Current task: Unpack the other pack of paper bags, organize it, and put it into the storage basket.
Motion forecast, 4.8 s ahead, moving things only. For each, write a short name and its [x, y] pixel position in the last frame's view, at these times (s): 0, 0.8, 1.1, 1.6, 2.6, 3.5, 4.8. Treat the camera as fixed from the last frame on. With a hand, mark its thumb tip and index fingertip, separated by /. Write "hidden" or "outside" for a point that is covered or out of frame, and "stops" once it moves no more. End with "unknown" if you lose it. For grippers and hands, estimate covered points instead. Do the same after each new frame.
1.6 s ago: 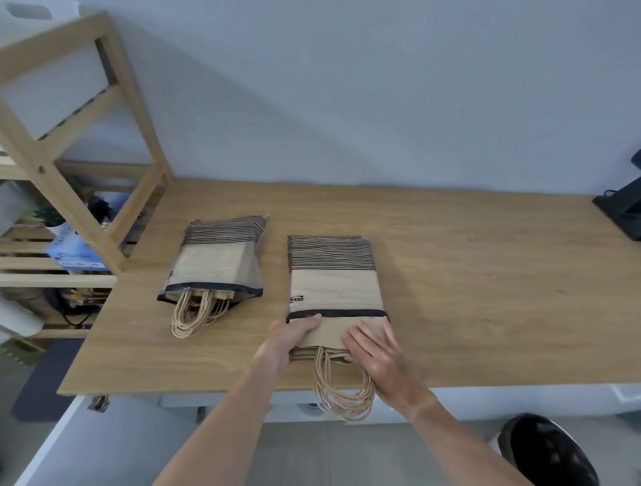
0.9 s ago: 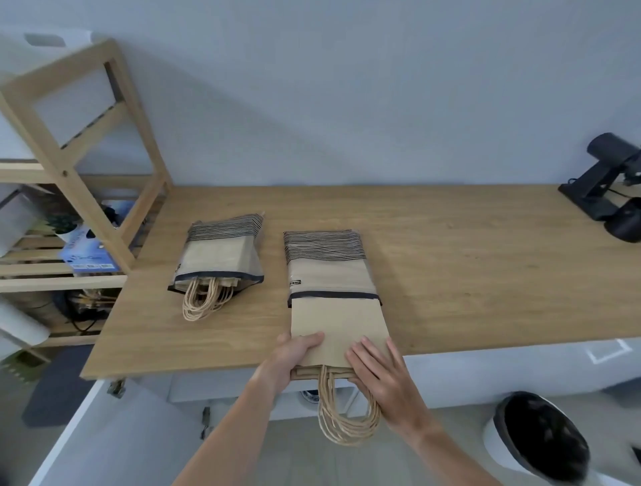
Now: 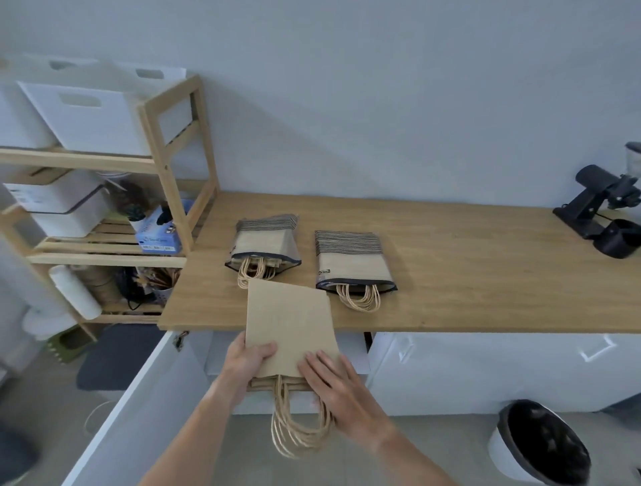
stack of brown paper bags: [290, 331] [302, 257] [301, 258] [306, 249] [302, 258] stops
left hand: [278, 346]/[267, 336] [296, 264]/[285, 256] [311, 263]/[305, 250] [314, 239]/[305, 242] [309, 245]/[293, 232] [293, 246]/[299, 228] [308, 250]/[296, 231]
right hand: [318, 408]/[304, 361] [307, 241]/[303, 251] [292, 242]/[300, 246] [297, 228]/[298, 237] [308, 228]/[308, 237] [309, 228]/[308, 242] [311, 234]/[304, 253]

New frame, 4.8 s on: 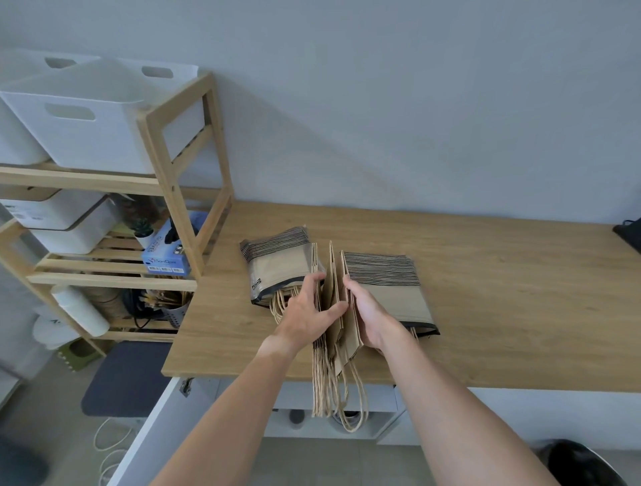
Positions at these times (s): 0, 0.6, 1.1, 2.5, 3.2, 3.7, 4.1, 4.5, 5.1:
stack of brown paper bags: [335, 306] [328, 303] [326, 307] [306, 322] [308, 332] [342, 231] [265, 28] [122, 18] [115, 101]
left hand: [343, 303]/[328, 275] [312, 315]/[326, 307] [288, 337]/[293, 314] [294, 312]/[272, 286] [291, 324]/[287, 299] [315, 223]/[309, 207] [204, 19]/[211, 13] [68, 24]/[82, 36] [95, 118]/[103, 115]
right hand: [346, 279]/[335, 297] [304, 286]/[324, 284] [362, 294]/[352, 294] [361, 283]/[350, 275] [333, 329]/[334, 311] [372, 223]/[359, 204] [306, 24]/[297, 26] [184, 27]/[175, 35] [151, 132]/[151, 115]

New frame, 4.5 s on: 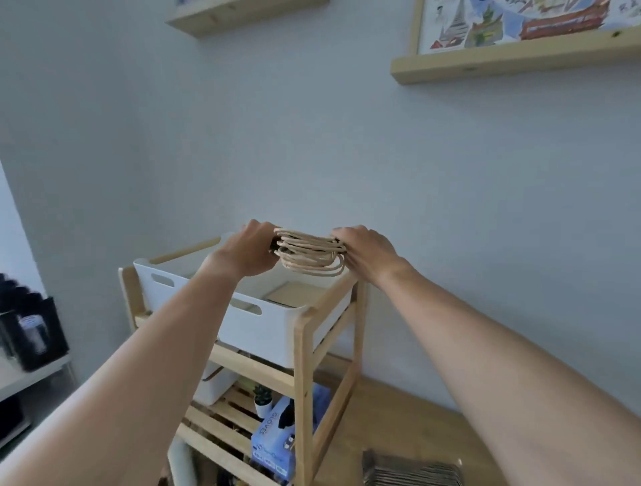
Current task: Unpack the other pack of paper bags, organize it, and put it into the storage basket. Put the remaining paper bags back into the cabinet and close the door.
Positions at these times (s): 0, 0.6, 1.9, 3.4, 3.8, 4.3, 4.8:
stack of brown paper bags: [309, 248] [280, 287] [304, 297] hidden hidden hidden hidden
narrow striped pack of paper bags: [411, 473] [411, 473] [411, 473] outside outside outside outside
left hand: [267, 246]/[273, 253] [260, 294]/[267, 290] [320, 257]/[313, 248] outside outside outside outside
right hand: [358, 247]/[348, 254] [299, 317]/[303, 297] [342, 265]/[359, 253] outside outside unknown

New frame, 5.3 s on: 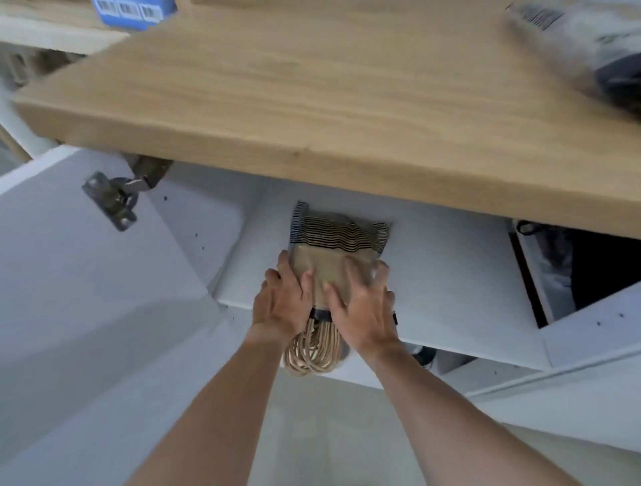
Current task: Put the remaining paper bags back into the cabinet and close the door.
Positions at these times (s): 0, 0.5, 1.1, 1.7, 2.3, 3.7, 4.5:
wide striped pack of paper bags: [591, 50] [591, 50] [591, 50] [633, 71] [635, 122] [489, 391] [445, 259]
narrow striped pack of paper bags: [335, 266] [344, 253] stops
left hand: [304, 270]/[283, 250] [305, 237]/[281, 228] [473, 187]/[373, 248] outside unknown
right hand: [326, 285]/[343, 260] [337, 248]/[362, 229] [543, 270]/[542, 241] outside outside [531, 425]/[567, 385] [453, 276]/[479, 261]

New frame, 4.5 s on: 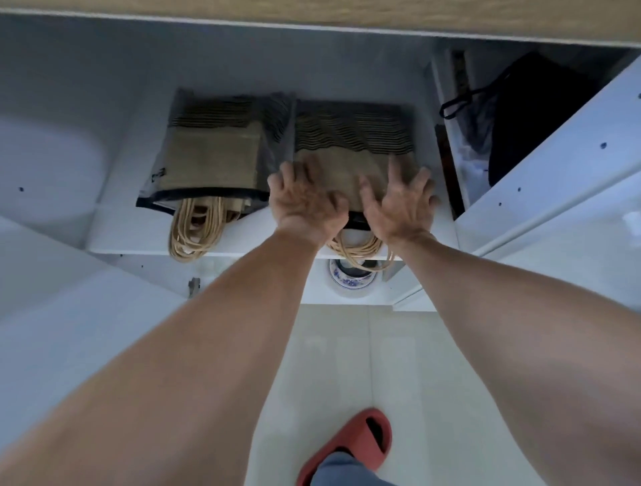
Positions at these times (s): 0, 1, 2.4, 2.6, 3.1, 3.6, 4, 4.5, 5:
wide striped pack of paper bags: [356, 160] [369, 184] [369, 184] [369, 184] [369, 184] [369, 184] hidden hidden hidden
white cabinet door: [70, 331] [70, 331] hidden hidden hidden [186, 293] [247, 151] [281, 174] [249, 42]

